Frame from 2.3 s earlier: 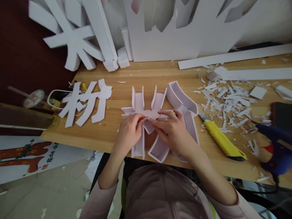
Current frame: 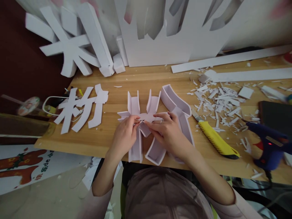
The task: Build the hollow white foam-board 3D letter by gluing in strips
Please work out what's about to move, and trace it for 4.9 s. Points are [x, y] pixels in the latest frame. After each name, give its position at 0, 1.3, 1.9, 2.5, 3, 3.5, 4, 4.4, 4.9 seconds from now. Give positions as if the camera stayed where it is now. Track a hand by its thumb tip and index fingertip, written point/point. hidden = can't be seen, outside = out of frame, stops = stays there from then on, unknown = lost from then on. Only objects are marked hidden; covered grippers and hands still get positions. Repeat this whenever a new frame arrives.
short white foam-board strip: [144, 128] [141, 118] [144, 121] [144, 121] [144, 121] [143, 124] [144, 128] stops
left hand: [136, 123]/[140, 120] [137, 121]/[140, 118] [139, 125]/[141, 118] [139, 124]/[141, 118] [140, 125]/[142, 119] [139, 120]/[141, 121] [139, 122]/[142, 126] stops

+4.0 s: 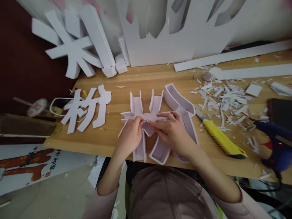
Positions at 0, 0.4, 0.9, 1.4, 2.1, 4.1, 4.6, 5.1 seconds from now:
left hand: [142, 121]/[145, 125] [141, 123]/[144, 125] [140, 122]/[143, 124] [141, 122]/[143, 124] [141, 122]/[143, 127] [141, 126]/[147, 121] [144, 118]/[145, 123] [148, 119]/[144, 120]
right hand: [154, 126]/[146, 125] [153, 126]/[146, 126] [154, 127]/[146, 126] [154, 126]/[146, 125] [153, 127]/[146, 128] [154, 127]/[146, 123] [155, 126]/[151, 125] [155, 126]/[152, 121]

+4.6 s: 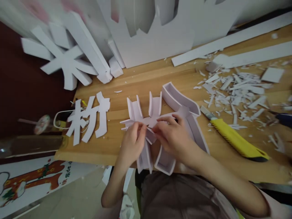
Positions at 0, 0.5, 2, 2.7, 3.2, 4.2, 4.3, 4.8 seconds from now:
left hand: [144, 125]/[146, 129] [149, 124]/[145, 126] [150, 126]/[147, 128] [151, 126]/[147, 125] [141, 123]/[144, 129] [144, 129]/[143, 136] stops
right hand: [156, 132]/[153, 131] [156, 131]/[153, 127] [173, 157]/[170, 160] [152, 154]/[152, 145] [156, 151]/[152, 145] [158, 135]/[149, 131] stops

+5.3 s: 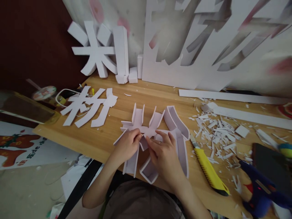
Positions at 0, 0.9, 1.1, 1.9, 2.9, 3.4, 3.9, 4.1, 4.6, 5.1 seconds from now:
left hand: [141, 134]/[139, 140] [141, 135]/[144, 137] [139, 138]/[143, 137] [141, 134]/[142, 139] [146, 133]/[142, 138] [145, 133]/[141, 138] [146, 132]/[142, 137] [147, 132]/[142, 136] [147, 133]/[143, 130] [147, 133]/[143, 131]
right hand: [151, 145]/[143, 138] [154, 145]/[146, 139] [154, 144]/[146, 138] [154, 145]/[144, 137] [152, 143]/[146, 144] unknown

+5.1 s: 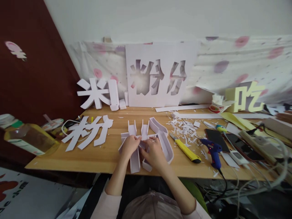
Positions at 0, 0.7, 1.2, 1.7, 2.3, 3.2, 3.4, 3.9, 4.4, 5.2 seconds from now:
left hand: [142, 137]/[138, 138] [141, 138]/[138, 141] [141, 138]/[137, 139] [140, 138]/[137, 138] [140, 138]/[137, 138] [140, 138]/[137, 138] [140, 138]/[137, 138] [138, 137]/[136, 143] [141, 135]/[138, 143] [143, 136]/[140, 143]
right hand: [142, 148]/[141, 143] [157, 134]/[157, 147] [141, 140]/[143, 141] [141, 140]/[143, 142] [142, 140]/[143, 141] [142, 140]/[143, 142] [143, 140]/[143, 142] [148, 143]/[142, 144] [150, 146]/[142, 143] [148, 144]/[142, 142]

